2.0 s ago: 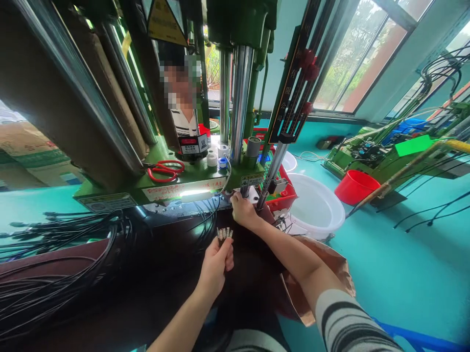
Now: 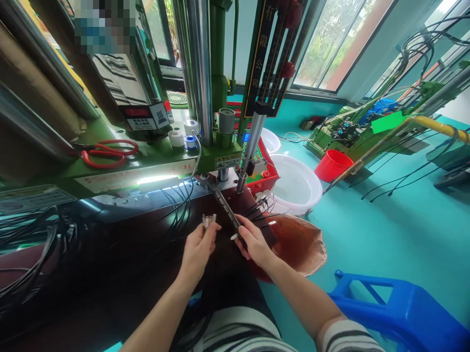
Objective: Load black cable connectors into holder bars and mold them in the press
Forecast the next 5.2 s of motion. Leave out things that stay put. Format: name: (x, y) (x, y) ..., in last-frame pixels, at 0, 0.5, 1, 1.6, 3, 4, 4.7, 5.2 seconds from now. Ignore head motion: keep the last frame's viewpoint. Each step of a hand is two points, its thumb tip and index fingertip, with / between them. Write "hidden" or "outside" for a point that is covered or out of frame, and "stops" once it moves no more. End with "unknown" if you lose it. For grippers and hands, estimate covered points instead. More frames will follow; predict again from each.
black cable bunch with metal connectors: (209, 224) (219, 232) (199, 225) (211, 232) (207, 235) (207, 238) (209, 240) (227, 234)
dark metal holder bar: (227, 209) (223, 209) (223, 209) (214, 216) (210, 219) (207, 221) (205, 224) (228, 220)
left hand: (219, 223)/(221, 229) (232, 231)/(227, 238) (210, 222)/(207, 231) (221, 228)/(217, 235) (206, 222)/(206, 230) (198, 218)/(198, 229) (197, 221)/(188, 240) (215, 221)/(214, 227)
right hand: (239, 225)/(232, 216) (238, 227)/(230, 217) (238, 226)/(231, 216) (233, 232)/(226, 221) (233, 234)/(226, 222) (233, 234)/(225, 224) (234, 237)/(223, 227) (248, 237)/(241, 224)

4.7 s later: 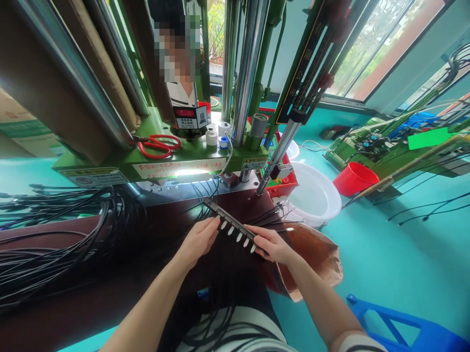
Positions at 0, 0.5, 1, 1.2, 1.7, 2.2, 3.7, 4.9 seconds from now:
black cable bunch with metal connectors: (234, 237) (249, 233) (217, 214) (213, 212) stops
dark metal holder bar: (231, 220) (254, 222) (214, 205) (208, 207) (213, 200) stops
black cable bunch with molded plugs: (205, 199) (205, 199) (205, 199) (205, 199) (205, 199) (205, 199) (205, 199) (204, 188)
left hand: (222, 217)/(212, 234) (236, 219)/(234, 225) (218, 242)/(213, 235) (222, 243)/(220, 236) (253, 234)/(254, 227) (250, 230)/(252, 224) (184, 208)/(186, 206) (208, 178)/(208, 174)
right hand: (254, 237)/(243, 227) (267, 240)/(259, 227) (234, 203)/(229, 200) (232, 198)/(228, 195) (274, 214)/(273, 216) (281, 210)/(278, 211) (239, 220)/(232, 212) (208, 167)/(206, 167)

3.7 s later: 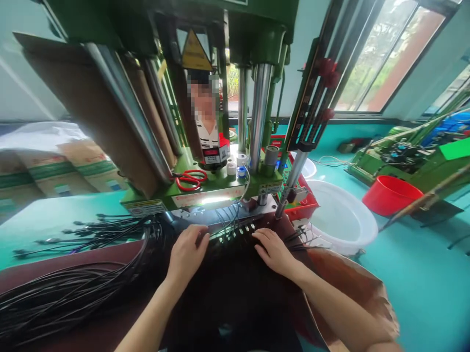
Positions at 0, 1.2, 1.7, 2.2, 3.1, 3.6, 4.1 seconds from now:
left hand: (209, 234)/(210, 232) (228, 203)/(228, 200) (229, 202)/(229, 199) (227, 201)/(227, 201) (224, 201)/(228, 199) (218, 193)/(225, 187) (235, 209)/(239, 210)
right hand: (259, 246)/(252, 238) (228, 193)/(226, 194) unknown

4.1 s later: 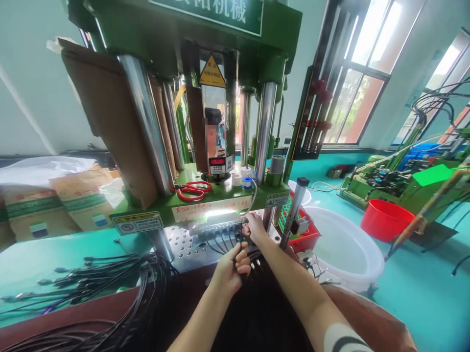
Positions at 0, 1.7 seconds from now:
black cable bunch with molded plugs: (232, 247) (118, 268)
dark metal holder bar: (222, 231) (245, 234)
left hand: (240, 243)/(245, 244) (113, 259)/(102, 263)
right hand: (244, 212)/(243, 218) (248, 246)/(247, 248)

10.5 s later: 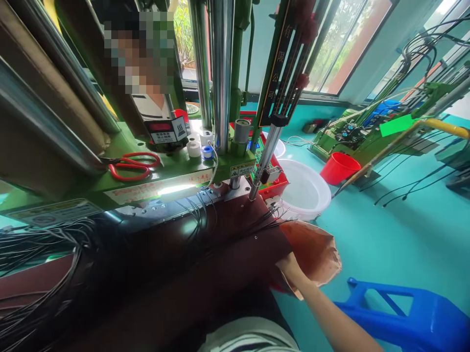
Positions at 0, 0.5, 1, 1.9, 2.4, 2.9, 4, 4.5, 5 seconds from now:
dark metal holder bar: hidden hidden hidden hidden hidden hidden (228, 204) (245, 224) (252, 228)
black cable bunch with metal connectors: (264, 219) (264, 219) (264, 219) (229, 250) (241, 275) (204, 249) (198, 252) (236, 245) (252, 248)
right hand: (269, 250)/(269, 238) (280, 251)/(275, 238) unknown

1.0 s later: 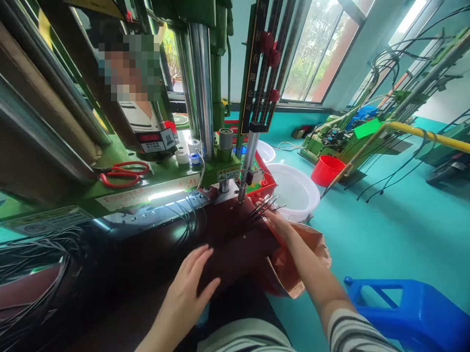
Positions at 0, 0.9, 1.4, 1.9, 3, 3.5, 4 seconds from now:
dark metal holder bar: hidden hidden hidden hidden (217, 207) (234, 224) (239, 227)
black cable bunch with metal connectors: (260, 209) (214, 243) (225, 265) (191, 246) (186, 248) (222, 240) (238, 242)
left hand: (212, 277)/(210, 254) (229, 245)/(236, 254) (230, 235)/(234, 244) (208, 236)/(207, 246) (205, 237)/(207, 241) (235, 235)/(232, 242) (252, 243)/(243, 250)

